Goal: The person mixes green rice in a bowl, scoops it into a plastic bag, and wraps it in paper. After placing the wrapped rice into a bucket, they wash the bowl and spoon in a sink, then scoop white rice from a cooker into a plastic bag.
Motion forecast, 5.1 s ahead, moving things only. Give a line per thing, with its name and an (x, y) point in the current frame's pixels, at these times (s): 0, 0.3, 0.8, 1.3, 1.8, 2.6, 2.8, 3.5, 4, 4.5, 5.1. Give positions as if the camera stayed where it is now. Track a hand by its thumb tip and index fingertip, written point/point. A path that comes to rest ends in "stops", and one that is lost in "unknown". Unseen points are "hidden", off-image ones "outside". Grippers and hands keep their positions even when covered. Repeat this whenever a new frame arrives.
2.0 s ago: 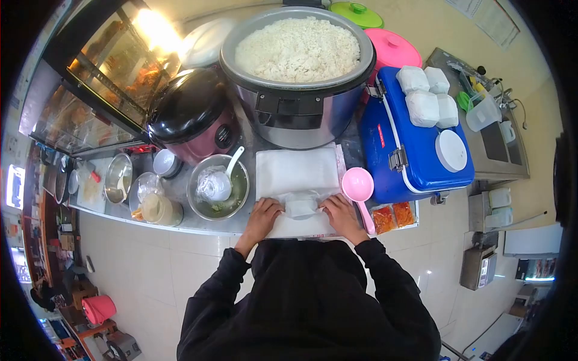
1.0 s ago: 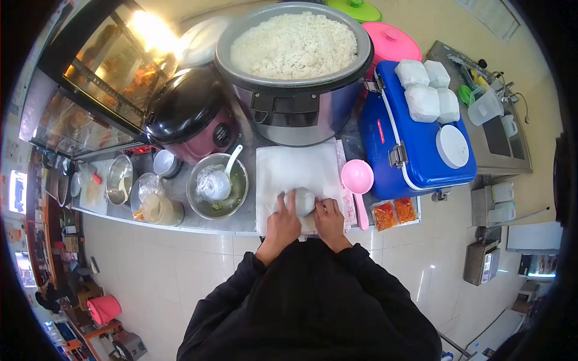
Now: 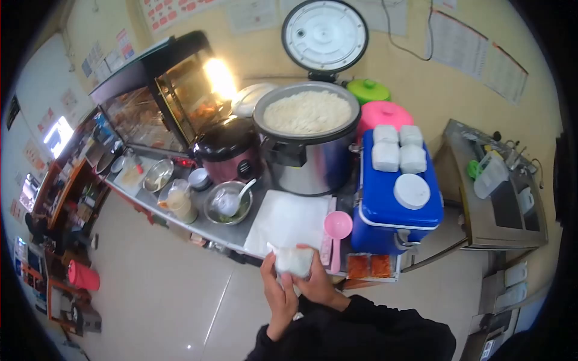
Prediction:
paper-wrapped rice packet: (294, 262) (324, 312) (477, 236) (461, 195) (406, 143) (378, 118) stops
paper-wrapped rice packet: (411, 136) (411, 136) (411, 136) (411, 136) (411, 136) (411, 136) (411, 136) (393, 131) (397, 129) stops
pink bucket lid: (386, 116) (386, 116) (386, 116) (388, 117) (376, 118) (424, 112) (419, 114) (426, 119) (423, 121) (431, 121) (383, 117)
left hand: (286, 273)/(273, 256) (321, 321)/(301, 301) (470, 257)/(459, 230) (473, 191)/(439, 191) (428, 139)/(377, 140) (379, 126)/(373, 107) (397, 116)/(379, 109) (394, 141)/(387, 122) (399, 144)/(385, 126) (392, 135)/(376, 128) (430, 137)/(402, 132)
right hand: (288, 275)/(299, 248) (319, 329)/(321, 300) (504, 233)/(479, 205) (410, 111)/(406, 96) (390, 100)/(386, 91) (431, 92)/(427, 94) (426, 94)/(421, 96) (434, 101)/(429, 102) (432, 104)/(426, 105) (435, 105)/(431, 104) (387, 110)/(379, 99)

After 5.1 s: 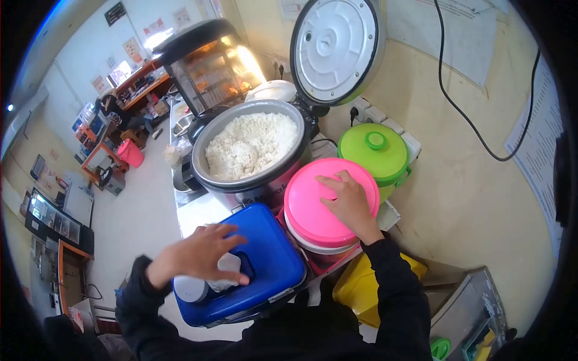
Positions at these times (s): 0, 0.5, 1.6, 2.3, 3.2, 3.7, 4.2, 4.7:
paper-wrapped rice packet: hidden (209, 238) (351, 207) (341, 210) hidden hidden hidden hidden
pink bucket lid: (331, 201) (323, 207) (418, 212) (391, 205) (325, 206) (316, 205) (328, 200) (329, 203)
left hand: (245, 285)/(243, 243) (216, 256)/(219, 235) (350, 223)/(356, 190) (233, 299)/(244, 262) (260, 279)/(271, 247) (195, 292)/(201, 258) (310, 214)/(317, 182) (339, 227)/(349, 191)
right hand: (324, 199)/(320, 177) (318, 214)/(315, 190) (435, 209)/(442, 196) (410, 202)/(418, 187) (326, 201)/(328, 177) (331, 176)/(335, 152) (376, 141)/(372, 132) (372, 136)/(367, 124)

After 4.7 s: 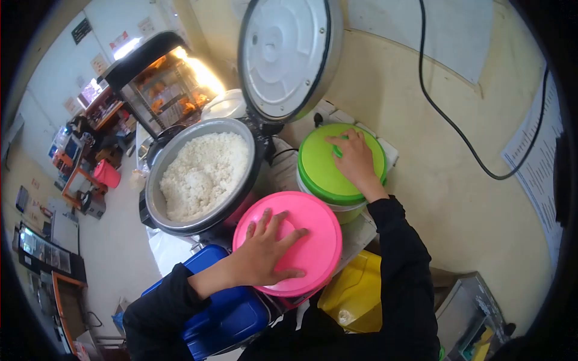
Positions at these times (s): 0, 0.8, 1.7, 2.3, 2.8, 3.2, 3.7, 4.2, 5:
steel mixing bowl with green residue: (149, 209) (149, 209) (149, 209) (148, 206) (124, 252) outside outside hidden hidden
white plastic rice spoon: hidden (163, 204) (163, 204) (163, 204) (170, 288) outside outside hidden hidden
small bowl covered in plastic: hidden (155, 203) (155, 203) (155, 203) (168, 248) outside outside hidden hidden
left hand: (299, 273)/(307, 231) (108, 342)/(108, 338) (133, 291)/(136, 287) (146, 213)/(148, 212) (123, 244)/(124, 239) (158, 351)/(165, 354) outside outside unknown
right hand: (338, 152)/(331, 138) (350, 291)/(361, 268) (147, 306)/(146, 301) (149, 263)/(151, 258) (134, 257)/(131, 239) outside unknown

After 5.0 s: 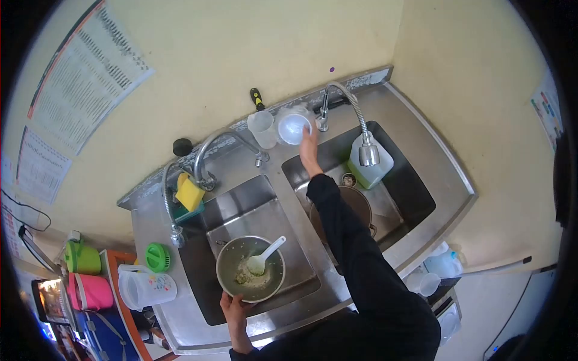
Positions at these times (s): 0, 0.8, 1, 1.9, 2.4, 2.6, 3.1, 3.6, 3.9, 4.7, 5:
steel mixing bowl with green residue: (250, 269) (352, 202) (345, 198) (339, 215) (335, 214) (335, 214) (335, 214) (335, 214) (335, 214) hidden hidden
white plastic rice spoon: (264, 257) (356, 210) (350, 211) (349, 216) (349, 216) (349, 216) hidden hidden hidden hidden hidden
small bowl covered in plastic: (294, 126) (350, 237) (365, 237) (402, 250) (349, 251) (302, 270) (223, 317) (189, 338) (186, 346) outside outside
left hand: (239, 293)/(233, 281) (330, 198)/(336, 188) (329, 194)/(334, 183) (332, 202)/(333, 191) (353, 275)/(350, 230) (323, 286)/(296, 254) (236, 318)/(206, 321) (195, 333)/(180, 346) (191, 341)/(177, 354) outside outside
right hand: (304, 125)/(311, 118) (364, 227)/(360, 222) (380, 226)/(377, 219) (413, 244)/(415, 239) (365, 240)/(361, 238) (344, 230)/(335, 238) (353, 217)/(353, 210) (354, 214)/(354, 210) (359, 207)/(359, 201) (235, 264)/(241, 254) (182, 288)/(187, 281)

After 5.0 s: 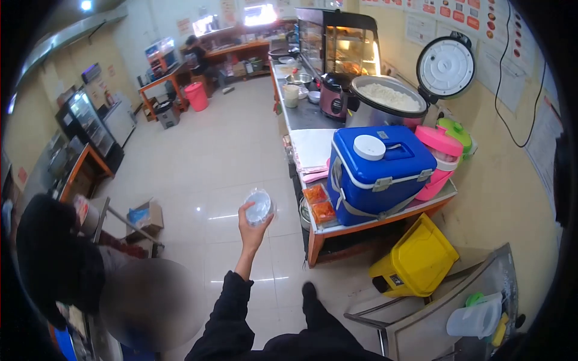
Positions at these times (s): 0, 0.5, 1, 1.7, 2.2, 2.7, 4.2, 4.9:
small bowl covered in plastic: (258, 207) hidden hidden (313, 88) stops
small white bowl: (314, 96) (314, 96) (314, 96) (314, 96) (318, 99) (313, 113) hidden hidden

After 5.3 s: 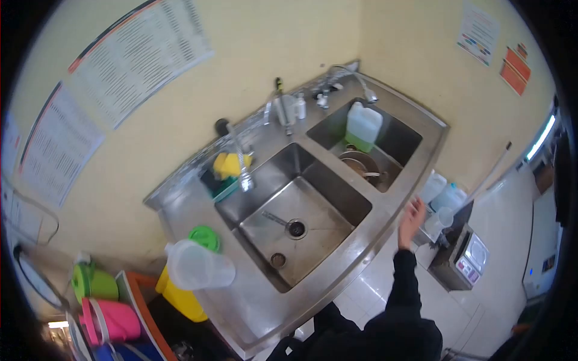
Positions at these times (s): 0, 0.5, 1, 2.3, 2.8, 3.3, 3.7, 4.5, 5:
right hand: (407, 208)/(413, 201) (286, 342)/(288, 332) outside unknown

